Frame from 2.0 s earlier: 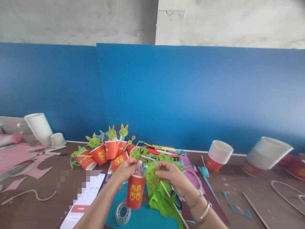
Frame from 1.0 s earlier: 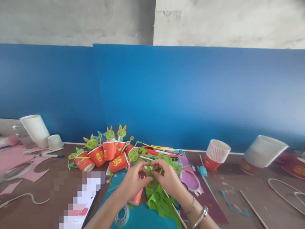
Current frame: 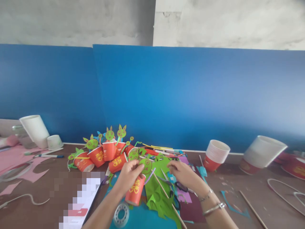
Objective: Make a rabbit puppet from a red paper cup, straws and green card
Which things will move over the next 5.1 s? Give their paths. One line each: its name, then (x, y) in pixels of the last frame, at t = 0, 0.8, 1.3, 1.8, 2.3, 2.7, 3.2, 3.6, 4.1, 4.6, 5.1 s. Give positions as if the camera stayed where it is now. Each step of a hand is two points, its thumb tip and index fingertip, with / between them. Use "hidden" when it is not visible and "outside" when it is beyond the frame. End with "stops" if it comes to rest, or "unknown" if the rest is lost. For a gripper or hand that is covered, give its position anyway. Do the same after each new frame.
round green card rabbit face: (145, 166) (151, 168) (150, 165) (142, 164) (134, 160) (139, 169) (143, 170) (141, 170) (142, 171) stops
white double-sided tape roll: (190, 181) (190, 181) (190, 181) (190, 181) (190, 181) (190, 181) (187, 181) (178, 157) (156, 163) (153, 173) (155, 168)
left hand: (147, 164)/(142, 170) (150, 168)/(148, 170) (152, 169)/(148, 156) (148, 164)/(145, 157) (133, 154)/(135, 154) (144, 172)/(144, 166) (145, 165)/(146, 159) (150, 166)/(151, 168) (153, 180)/(160, 164) (148, 169)/(153, 165) (150, 174)/(156, 169)
right hand: (172, 168)/(166, 169) (157, 170)/(159, 175) (159, 169)/(159, 174) (152, 178)/(150, 181) unknown

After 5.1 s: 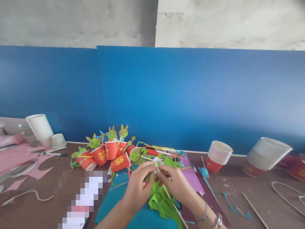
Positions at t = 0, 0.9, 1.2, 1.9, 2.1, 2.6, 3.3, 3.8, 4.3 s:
round green card rabbit face: (144, 171) (143, 172) (142, 172) (125, 158) (121, 154) (134, 163) (136, 177) (136, 179) (136, 180)
white double-sided tape roll: (157, 167) (155, 166) (155, 168) (155, 170) (177, 163) (185, 183) stops
left hand: (151, 174)/(158, 169) (152, 171)/(152, 172) (151, 170)/(152, 172) (145, 166)/(146, 170) (132, 153)/(132, 154) (143, 163)/(143, 166) (134, 186)/(140, 175) (135, 189)/(142, 177) (134, 188)/(141, 178)
right hand: (155, 172)/(155, 178) (157, 172)/(155, 181) (157, 172)/(157, 183) (163, 168)/(167, 182) (176, 164)/(177, 173) (148, 164)/(148, 165) (146, 167)/(146, 172) (145, 167)/(145, 172) (145, 168)/(144, 165)

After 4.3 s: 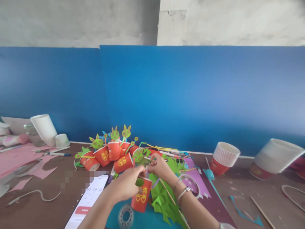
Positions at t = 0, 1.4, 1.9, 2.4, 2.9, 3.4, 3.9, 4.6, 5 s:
red paper cup with straws: (142, 195) (158, 210) (161, 201) (157, 189) (159, 189) (158, 192) (154, 189) (158, 212) (159, 214)
round green card rabbit face: (140, 182) (143, 173) (143, 170) (145, 176) (145, 175) (147, 171) (153, 172) (163, 173) (161, 174)
left hand: (138, 191)/(145, 180) (157, 185)/(153, 179) (157, 177)/(153, 174) (153, 172)/(154, 173) (154, 173)/(154, 174) (155, 176)/(151, 158) (148, 174)/(150, 154) (159, 184)/(155, 170) (160, 187)/(156, 170)
right hand: (148, 169)/(148, 166) (155, 176)/(157, 176) (162, 166)/(160, 168) (157, 171)/(155, 176) (160, 173)/(158, 178) (168, 162)/(164, 164) (160, 171)/(155, 171) (167, 167)/(157, 162) (165, 167)/(154, 162)

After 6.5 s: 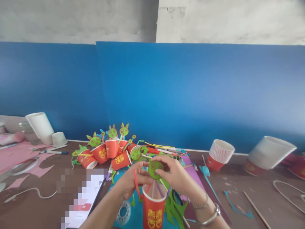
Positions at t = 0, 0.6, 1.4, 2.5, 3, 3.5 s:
red paper cup with straws: (154, 206) (153, 206) (155, 207) (157, 188) (158, 202) (156, 178)
round green card rabbit face: (156, 170) (157, 168) (154, 170) (162, 162) (162, 169) (150, 152)
left hand: (155, 183)/(153, 166) (152, 183)/(151, 167) (155, 182)/(152, 167) (162, 187)/(159, 162) (161, 190)/(165, 171) (154, 166)/(154, 160)
right hand: (159, 171)/(151, 161) (158, 170)/(152, 159) (158, 172)/(149, 162) (159, 166)/(157, 163) (162, 174)/(163, 178) (155, 174)/(155, 163)

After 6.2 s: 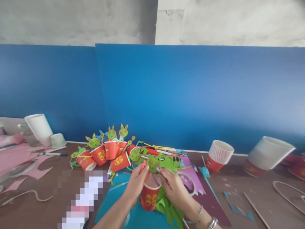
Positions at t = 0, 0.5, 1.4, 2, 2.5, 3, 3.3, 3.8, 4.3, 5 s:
red paper cup with straws: (150, 193) (153, 196) (156, 195) (135, 175) (135, 180) (137, 188) (139, 193) (141, 179) stops
round green card rabbit face: (153, 164) (155, 166) (154, 166) (130, 152) (133, 154) (139, 161) (143, 165) (153, 167) stops
white double-sided tape roll: (186, 184) (186, 184) (186, 184) (186, 184) (186, 184) (186, 184) (186, 184) (182, 181) (180, 179) (165, 169)
small green card rabbit ear: hidden hidden hidden (146, 198) (150, 198) (152, 189) (155, 187) (160, 176) (159, 176) (161, 172)
right hand: (160, 173)/(158, 181) (160, 170)/(163, 183) (160, 169)/(158, 175) (151, 205)/(146, 194) (148, 199)/(145, 198) (158, 190)/(155, 193) (162, 185)/(158, 189) (164, 179)/(160, 171) (187, 189)/(181, 189) (167, 175)/(167, 179)

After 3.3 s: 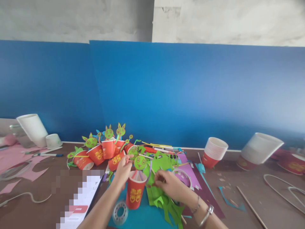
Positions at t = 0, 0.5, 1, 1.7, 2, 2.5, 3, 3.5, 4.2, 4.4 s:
red paper cup with straws: (136, 190) (137, 177) stops
round green card rabbit face: (140, 163) (150, 164) stops
white double-sided tape roll: (181, 179) (179, 177) (176, 176) (162, 166) (161, 166) (161, 168) (171, 160) (188, 181) stops
small green card rabbit ear: (153, 184) (157, 173) (156, 173) (158, 170) (157, 171) (157, 174) (152, 169) (154, 168) (156, 171) (154, 172)
left hand: (133, 161)/(133, 156) (159, 184)/(157, 170) (157, 174)/(157, 180) (156, 178)/(161, 167) (157, 176)/(159, 173) (155, 176)/(157, 179) (151, 167)/(151, 172) (153, 167)/(153, 168) (155, 169)/(154, 174) (154, 168)/(152, 175)
right hand: (159, 182)/(156, 186) (161, 176)/(158, 169) (184, 185)/(178, 185) (164, 172)/(164, 176) (164, 173)/(163, 177) (161, 177)/(158, 181) (169, 167)/(166, 170) (160, 166)/(158, 167) (159, 170)/(160, 175) (157, 177)/(159, 182)

